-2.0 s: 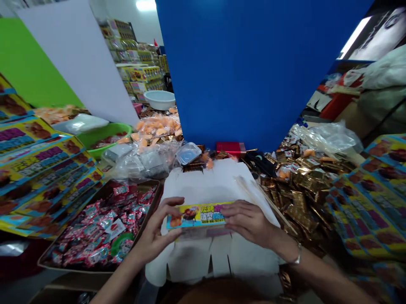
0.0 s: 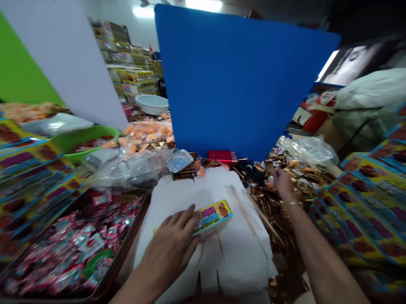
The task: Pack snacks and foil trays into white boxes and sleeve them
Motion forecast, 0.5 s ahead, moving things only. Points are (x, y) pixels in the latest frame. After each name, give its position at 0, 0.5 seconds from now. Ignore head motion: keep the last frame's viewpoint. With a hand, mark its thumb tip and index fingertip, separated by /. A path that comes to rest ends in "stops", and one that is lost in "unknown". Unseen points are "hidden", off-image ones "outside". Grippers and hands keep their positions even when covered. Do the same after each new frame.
left hand: (194, 235)/(202, 217) (198, 244)/(202, 234)
right hand: (270, 172)/(269, 176) (213, 232)/(220, 212)

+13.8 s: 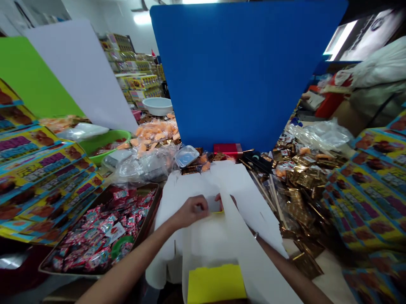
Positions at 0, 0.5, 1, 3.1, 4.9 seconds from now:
white folding box with yellow flaps: (217, 249) (220, 254) (206, 246) (208, 233) (206, 224)
left hand: (209, 208)/(204, 214) (211, 220)/(212, 215) (189, 213)/(193, 205) unknown

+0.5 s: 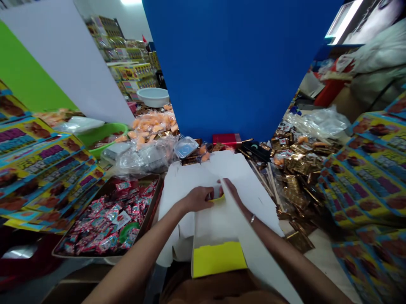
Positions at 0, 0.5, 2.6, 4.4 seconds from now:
white folding box with yellow flaps: (219, 232) (207, 226) (208, 215) (206, 206)
left hand: (211, 204)/(212, 199) (189, 199)/(194, 192) unknown

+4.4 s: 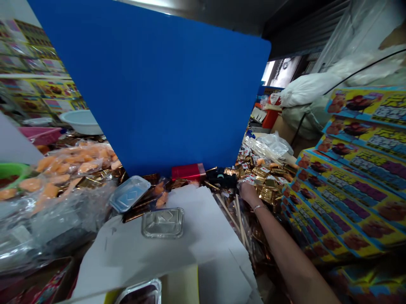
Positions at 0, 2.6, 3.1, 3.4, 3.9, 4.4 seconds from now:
small white sachet with red print: hidden (198, 294) outside outside outside outside
right hand: (235, 188)/(236, 190) outside outside outside outside outside

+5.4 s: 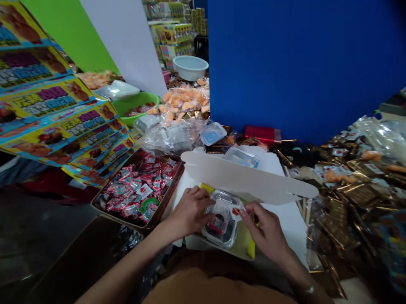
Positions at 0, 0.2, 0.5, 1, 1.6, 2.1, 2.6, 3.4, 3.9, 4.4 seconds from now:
white folding box with yellow flaps: (228, 218) (229, 215) (231, 216) (231, 214) (231, 214) (231, 214) (231, 214) (231, 214) (231, 214) (225, 210)
silver foil tray: (223, 219) (224, 218) (224, 218) (224, 220) (224, 220) (224, 220) (223, 217) (212, 217) (223, 213) (215, 214)
small white sachet with red print: (237, 211) (252, 220) (251, 209) (253, 212) (253, 210) (249, 215) (239, 210) (223, 202) stops
small red candy packet: (216, 226) (216, 226) (224, 225) (222, 216) (222, 217) (222, 218) (226, 223) hidden hidden hidden
gold snack packet: hidden hidden hidden hidden hidden hidden hidden (344, 215) (228, 218) (215, 215)
left hand: (216, 219)/(217, 210) (217, 222)/(221, 209) (221, 230)/(223, 212) (218, 211)/(218, 211) (218, 212)/(222, 205) (217, 213)/(220, 218) (220, 222)/(228, 210) (218, 214)/(216, 205) (215, 211)/(217, 195) (203, 194)/(198, 179)
right hand: (243, 213)/(244, 218) (255, 221)/(255, 228) (250, 210)/(250, 214) (252, 210)/(252, 216) (252, 208)/(251, 205) (246, 209)/(242, 203) (260, 209)/(254, 208) (356, 206)/(373, 189) (225, 230)/(222, 203) (221, 232)/(212, 211)

